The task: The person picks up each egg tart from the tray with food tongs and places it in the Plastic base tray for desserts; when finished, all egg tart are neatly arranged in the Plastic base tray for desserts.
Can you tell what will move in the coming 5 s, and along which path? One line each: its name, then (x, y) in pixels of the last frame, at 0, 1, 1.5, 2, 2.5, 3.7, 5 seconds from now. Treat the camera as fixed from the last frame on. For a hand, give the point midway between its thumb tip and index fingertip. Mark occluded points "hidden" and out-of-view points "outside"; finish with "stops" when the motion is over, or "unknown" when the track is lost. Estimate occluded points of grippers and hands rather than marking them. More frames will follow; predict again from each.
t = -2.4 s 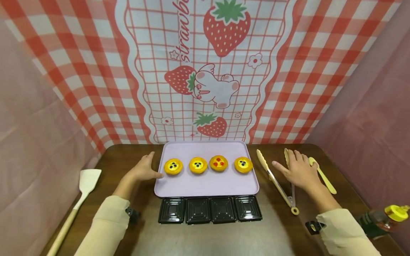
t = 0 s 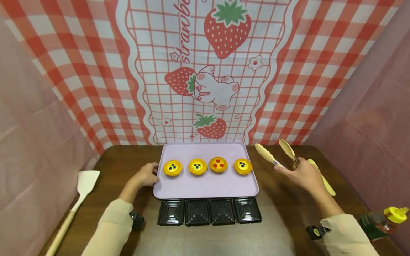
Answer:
yellow-tipped metal food tongs: (287, 164) (272, 171) (266, 172) (264, 171) (262, 171) (275, 173) (278, 210)
egg tart with blueberries: (243, 166) (243, 166) (243, 166) (243, 166) (242, 166) (249, 163) (247, 200)
right hand: (284, 167) (273, 178) (266, 176) (262, 175) (262, 176) (273, 177) (277, 213)

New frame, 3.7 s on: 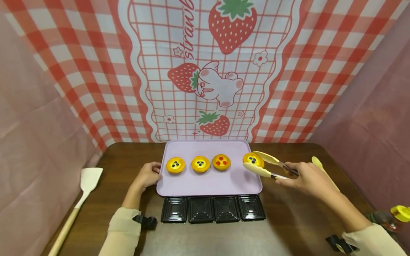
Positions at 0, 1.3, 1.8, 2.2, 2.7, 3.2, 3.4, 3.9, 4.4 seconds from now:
yellow-tipped metal food tongs: (280, 171) (283, 209) (281, 211) (281, 211) (282, 214) (283, 211) (283, 206) (270, 177) (251, 164)
egg tart with blueberries: (253, 161) (251, 199) (250, 202) stops
right hand: (278, 175) (282, 212) (279, 214) (279, 215) (281, 217) (281, 213) (281, 207) (265, 176) (248, 165)

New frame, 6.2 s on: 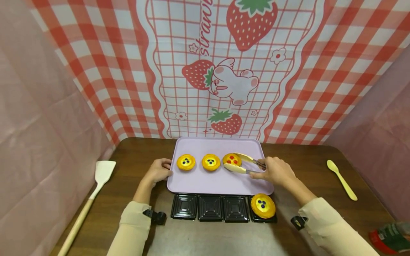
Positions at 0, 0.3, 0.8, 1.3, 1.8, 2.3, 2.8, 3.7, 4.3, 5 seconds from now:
yellow-tipped metal food tongs: (255, 167) (257, 167) (260, 167) (273, 174) (278, 186) (274, 199) (270, 207) (268, 208) (270, 198) (259, 176)
egg tart with red berries: (232, 161) (233, 161) (235, 160) (241, 165) (244, 179) (241, 191) (238, 204) stops
right hand: (254, 168) (254, 167) (258, 167) (269, 175) (276, 188) (272, 200) (267, 210) (265, 211) (268, 203) (257, 179)

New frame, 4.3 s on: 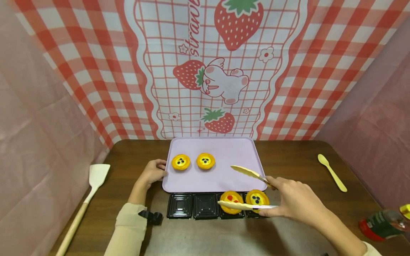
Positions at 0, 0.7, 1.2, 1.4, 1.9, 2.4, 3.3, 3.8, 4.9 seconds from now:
yellow-tipped metal food tongs: (262, 193) (251, 172) (238, 164) (235, 163) (227, 161) (227, 161) (226, 162) (229, 159) (239, 182)
egg tart with blueberries: (206, 161) (206, 161) (206, 161) (206, 161) (206, 161) (206, 161) (205, 161) (206, 158) (208, 181)
right hand: (261, 198) (249, 175) (236, 168) (234, 166) (227, 167) (228, 168) (228, 168) (231, 166) (239, 183)

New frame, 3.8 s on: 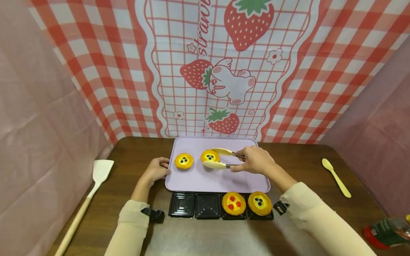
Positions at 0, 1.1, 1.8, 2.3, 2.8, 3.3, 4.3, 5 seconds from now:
yellow-tipped metal food tongs: (233, 160) (244, 183) (240, 195) (238, 199) (238, 200) (237, 202) (238, 184) (216, 152)
egg tart with blueberries: (210, 158) (212, 181) (209, 195) (209, 202) stops
right hand: (235, 167) (243, 185) (238, 196) (237, 201) (238, 203) (236, 203) (237, 188) (215, 157)

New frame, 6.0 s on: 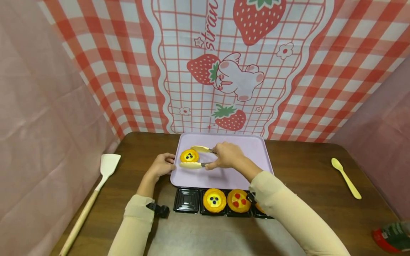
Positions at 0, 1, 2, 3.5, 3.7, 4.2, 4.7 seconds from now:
yellow-tipped metal food tongs: (209, 158) (213, 155) (219, 173) (213, 192) (214, 192) (213, 193) (233, 176)
egg tart with blueberries: (190, 157) (192, 154) (191, 173) (187, 196) stops
right hand: (209, 161) (214, 161) (219, 175) (214, 195) (215, 196) (215, 198) (232, 178)

